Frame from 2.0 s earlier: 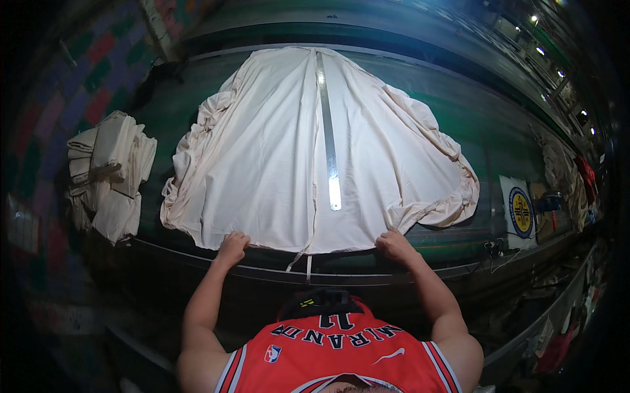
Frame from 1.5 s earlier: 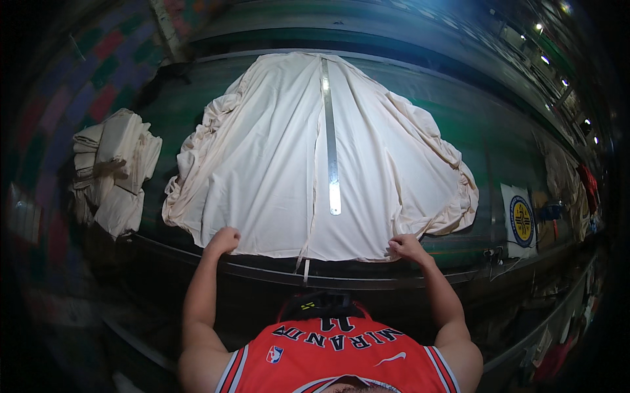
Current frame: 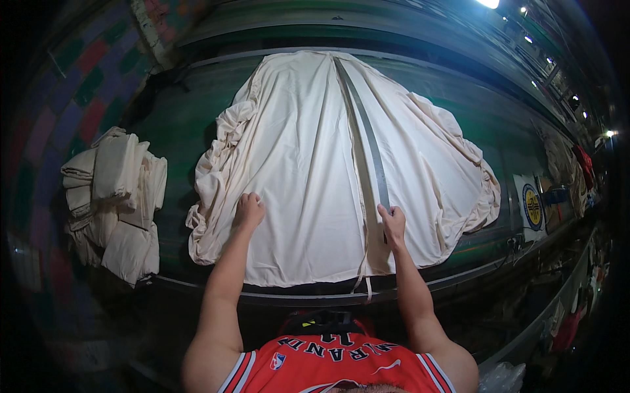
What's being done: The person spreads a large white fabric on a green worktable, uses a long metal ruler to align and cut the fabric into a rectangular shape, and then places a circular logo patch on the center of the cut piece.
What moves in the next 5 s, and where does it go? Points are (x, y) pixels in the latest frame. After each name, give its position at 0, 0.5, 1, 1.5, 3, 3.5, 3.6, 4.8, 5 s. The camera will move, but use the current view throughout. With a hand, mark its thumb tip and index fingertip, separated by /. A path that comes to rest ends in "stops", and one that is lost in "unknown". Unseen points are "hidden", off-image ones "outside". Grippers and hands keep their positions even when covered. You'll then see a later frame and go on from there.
large white fabric sheet: (335, 167) (335, 167) (335, 167) (335, 167) (331, 170) (319, 165) (319, 165) (328, 165) (331, 161)
long metal ruler: (369, 133) (345, 131) (339, 125) (338, 126) (287, 165) (267, 150) (263, 145) (261, 149) (258, 154)
left hand: (261, 204)/(257, 199) (262, 205)/(257, 199) (281, 215)/(274, 208) (293, 229)/(293, 227) (224, 151)/(211, 142) (194, 112)/(193, 109) (192, 112)/(191, 107) (226, 254)/(237, 238) (222, 254)/(227, 249)
right hand: (380, 206)/(385, 214) (357, 204)/(365, 212) (344, 179)/(350, 181) (345, 199)/(352, 195) (326, 258)/(336, 251) (301, 237)/(312, 231) (293, 227)/(304, 222) (279, 219)/(286, 214) (285, 239)/(287, 231)

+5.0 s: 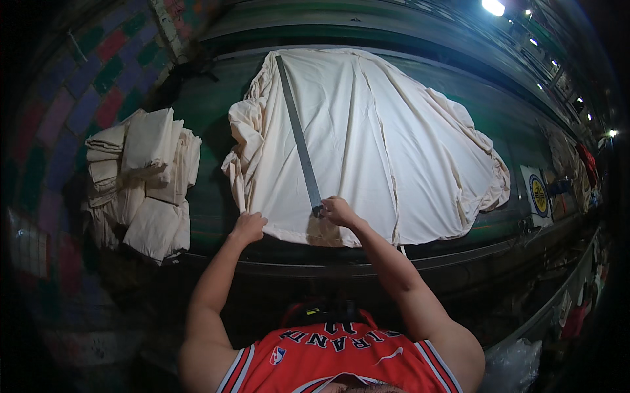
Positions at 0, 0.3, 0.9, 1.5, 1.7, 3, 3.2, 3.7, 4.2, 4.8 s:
large white fabric sheet: (356, 149) (356, 151) (356, 151) (356, 156) (357, 158) (357, 158) (357, 158) (357, 158) (346, 161) (344, 161)
long metal ruler: (298, 134) (300, 138) (300, 138) (300, 122) (301, 133) (306, 121) (304, 127) (320, 117) (441, 149) (451, 150)
left hand: (258, 230)/(264, 225) (257, 233)/(260, 231) (252, 235)/(251, 230) (321, 201)/(316, 191) (353, 221)/(352, 212) (304, 198)/(289, 194) (302, 199)/(289, 198) (316, 177)/(319, 188) (414, 244)/(419, 251) (429, 268)/(429, 272)
right hand: (323, 214)/(324, 207) (376, 246)/(371, 240) (380, 251)/(373, 247) (426, 245)/(423, 240) (429, 250)/(426, 246) (446, 209)/(445, 209) (450, 208)/(449, 208) (478, 175)/(478, 175) (484, 148)/(485, 142) (476, 147)/(477, 143)

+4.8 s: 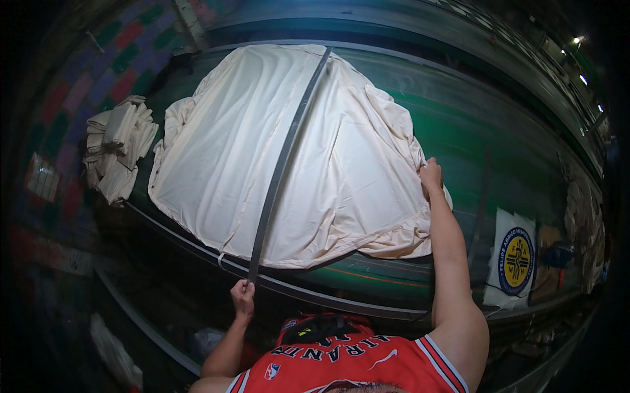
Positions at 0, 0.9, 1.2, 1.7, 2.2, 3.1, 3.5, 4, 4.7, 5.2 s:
long metal ruler: (282, 159) (307, 182) (315, 174) (296, 182) (336, 162) (374, 121) (361, 135) (346, 144) (333, 162) (331, 166)
left hand: (252, 282)/(253, 287) (248, 278)/(245, 278) (255, 269)/(253, 267) (223, 277)/(221, 276) (288, 240)/(283, 244) (347, 181)/(341, 187) (329, 199)/(325, 204) (304, 214)/(302, 212) (288, 234)/(292, 225) (210, 233)/(214, 227)
right hand: (422, 167)/(428, 162) (422, 156)/(421, 150) (425, 146)/(426, 146) (415, 143)/(415, 138) (401, 154)/(405, 144) (426, 184)/(425, 171) (394, 228)/(391, 222) (379, 239)/(378, 230) (381, 258)/(381, 253) (359, 266)/(354, 261)

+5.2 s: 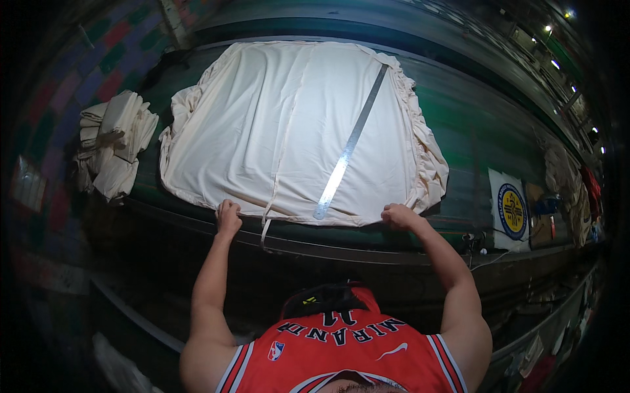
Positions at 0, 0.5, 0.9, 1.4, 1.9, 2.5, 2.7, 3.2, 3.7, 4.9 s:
large white fabric sheet: (303, 136) (303, 135) (297, 135) (284, 133) (277, 130) (277, 130) (277, 130) (265, 131) (270, 135) (285, 138)
left hand: (236, 216)/(239, 209) (226, 222)/(229, 219) (204, 199)/(198, 196) (177, 186)/(175, 186) (175, 186)/(172, 180) (195, 165)/(193, 163) (193, 154)/(188, 151) (175, 152)/(174, 152) (194, 196)/(196, 192) (206, 215)/(210, 211)
right hand: (391, 224)/(386, 221) (381, 228)/(383, 226) (339, 218)/(338, 215) (293, 227)/(298, 224) (292, 223)/(295, 223) (276, 214)/(276, 211) (263, 213)/(263, 210) (243, 211)/(250, 209) (261, 232)/(262, 224) (314, 229)/(313, 226)

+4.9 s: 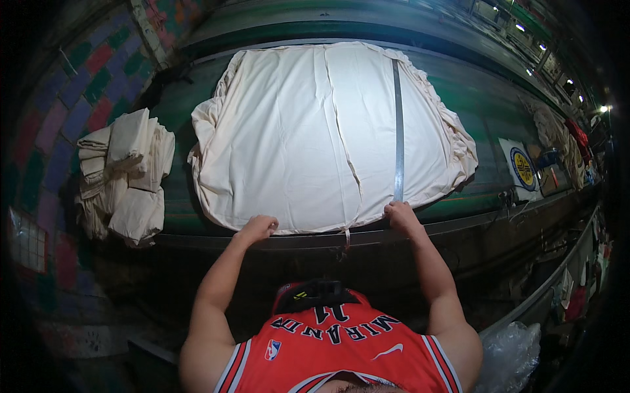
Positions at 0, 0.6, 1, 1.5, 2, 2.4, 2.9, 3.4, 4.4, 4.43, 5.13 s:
long metal ruler: (400, 131) (400, 131) (400, 131) (400, 131) (399, 121) (400, 124) (401, 132) (367, 120) (342, 95) stops
left hand: (272, 232)/(274, 227) (265, 234)/(269, 232) (268, 229)/(269, 226) (287, 211)/(288, 210) (322, 200)/(324, 200) (345, 176)/(342, 181) (346, 164)/(345, 167) (336, 125)/(336, 126) (345, 147)/(349, 148) (345, 147)/(349, 149) (356, 159)/(362, 164)
right hand: (391, 217)/(389, 214) (394, 224)/(391, 224) (389, 227)/(385, 225) (386, 191)/(390, 190) (396, 191)/(407, 192) (397, 190)/(406, 192) (400, 203)/(403, 207) (382, 185)/(385, 189) (351, 139)/(357, 143) stops

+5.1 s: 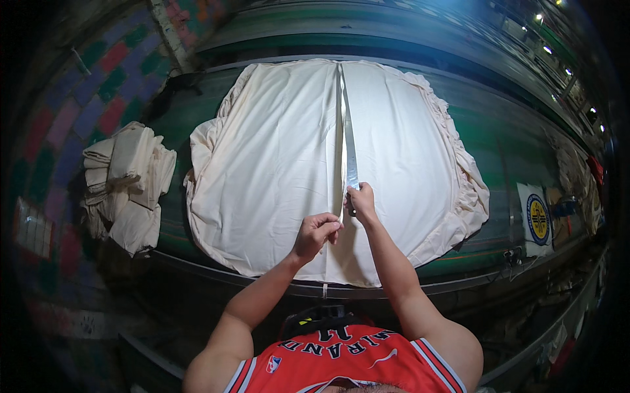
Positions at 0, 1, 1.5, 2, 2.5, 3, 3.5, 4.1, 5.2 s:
large white fabric sheet: (333, 171) (332, 169) (331, 171) (331, 171) (314, 165) (304, 165) (283, 161) (275, 159) (284, 162)
long metal ruler: (349, 128) (351, 125) (368, 148) (324, 152) (266, 146) (252, 144) (246, 134) (247, 125) (251, 137)
left hand: (336, 223)/(343, 227) (304, 208)/(306, 204) (259, 232)/(249, 221) (247, 194)/(241, 188) (201, 142)/(195, 140) (199, 142)/(205, 140) (178, 128)/(185, 126) (178, 128)/(183, 128) (229, 204)/(231, 199)
right hand: (349, 187)/(352, 188) (355, 178)/(358, 181) (375, 220)/(379, 219) (340, 220)/(344, 219) (286, 222)/(291, 221) (271, 226)/(276, 226) (258, 204)/(263, 205) (254, 183)/(258, 186) (267, 210)/(271, 214)

